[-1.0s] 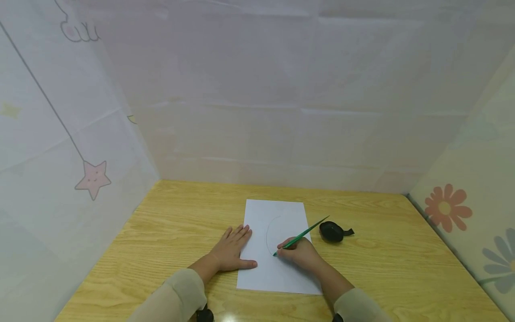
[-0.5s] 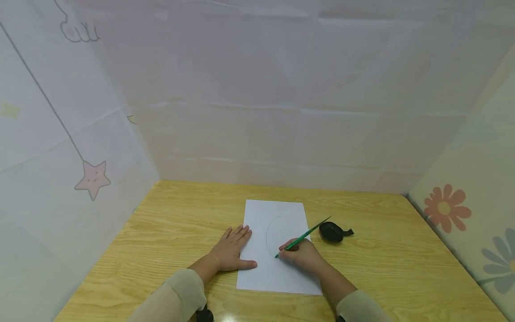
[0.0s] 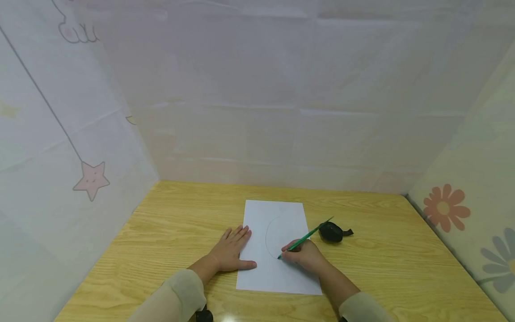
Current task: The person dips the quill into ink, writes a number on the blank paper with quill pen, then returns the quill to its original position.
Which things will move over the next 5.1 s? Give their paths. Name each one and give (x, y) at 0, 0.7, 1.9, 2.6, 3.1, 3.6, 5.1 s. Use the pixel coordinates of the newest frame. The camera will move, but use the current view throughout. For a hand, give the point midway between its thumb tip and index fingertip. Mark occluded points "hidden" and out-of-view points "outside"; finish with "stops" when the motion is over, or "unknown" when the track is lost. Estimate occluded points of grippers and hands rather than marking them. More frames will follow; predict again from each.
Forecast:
green feather quill pen: (306, 237) (309, 236) (314, 235) (315, 232) (316, 230) (316, 228) (314, 224)
right hand: (288, 256) (292, 256) (297, 254) (297, 250) (298, 248) (297, 244) (296, 237)

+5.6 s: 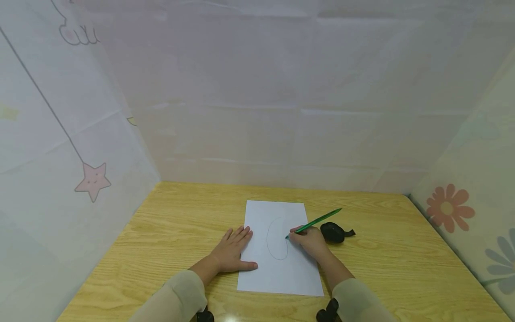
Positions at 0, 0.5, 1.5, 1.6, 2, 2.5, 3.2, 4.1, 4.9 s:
green feather quill pen: (314, 223) (313, 221) (308, 218) (308, 219) (306, 218) (305, 218) (301, 218) (298, 219) (296, 220)
right hand: (296, 236) (294, 234) (291, 232) (290, 231) (289, 231) (288, 231) (284, 231) (281, 232) (278, 234)

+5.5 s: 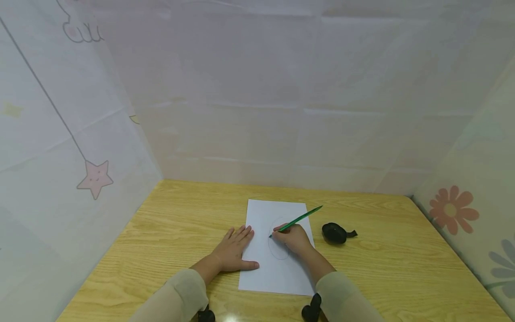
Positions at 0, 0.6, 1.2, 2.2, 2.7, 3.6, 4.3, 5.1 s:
green feather quill pen: (296, 220) (301, 221) (313, 221) (334, 222) (344, 222) (364, 226) (378, 233) (380, 240)
right hand: (279, 235) (281, 233) (292, 229) (311, 225) (320, 224) (337, 226) (348, 226) (354, 227)

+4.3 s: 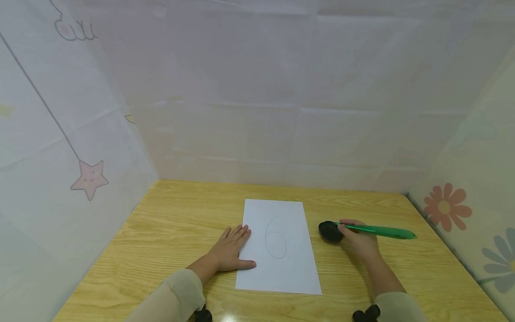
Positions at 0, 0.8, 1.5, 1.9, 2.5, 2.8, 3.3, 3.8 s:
green feather quill pen: (374, 231) (375, 238) (363, 253) (356, 254) (359, 262) stops
right hand: (345, 224) (351, 225) (358, 226) (358, 226) (357, 232) stops

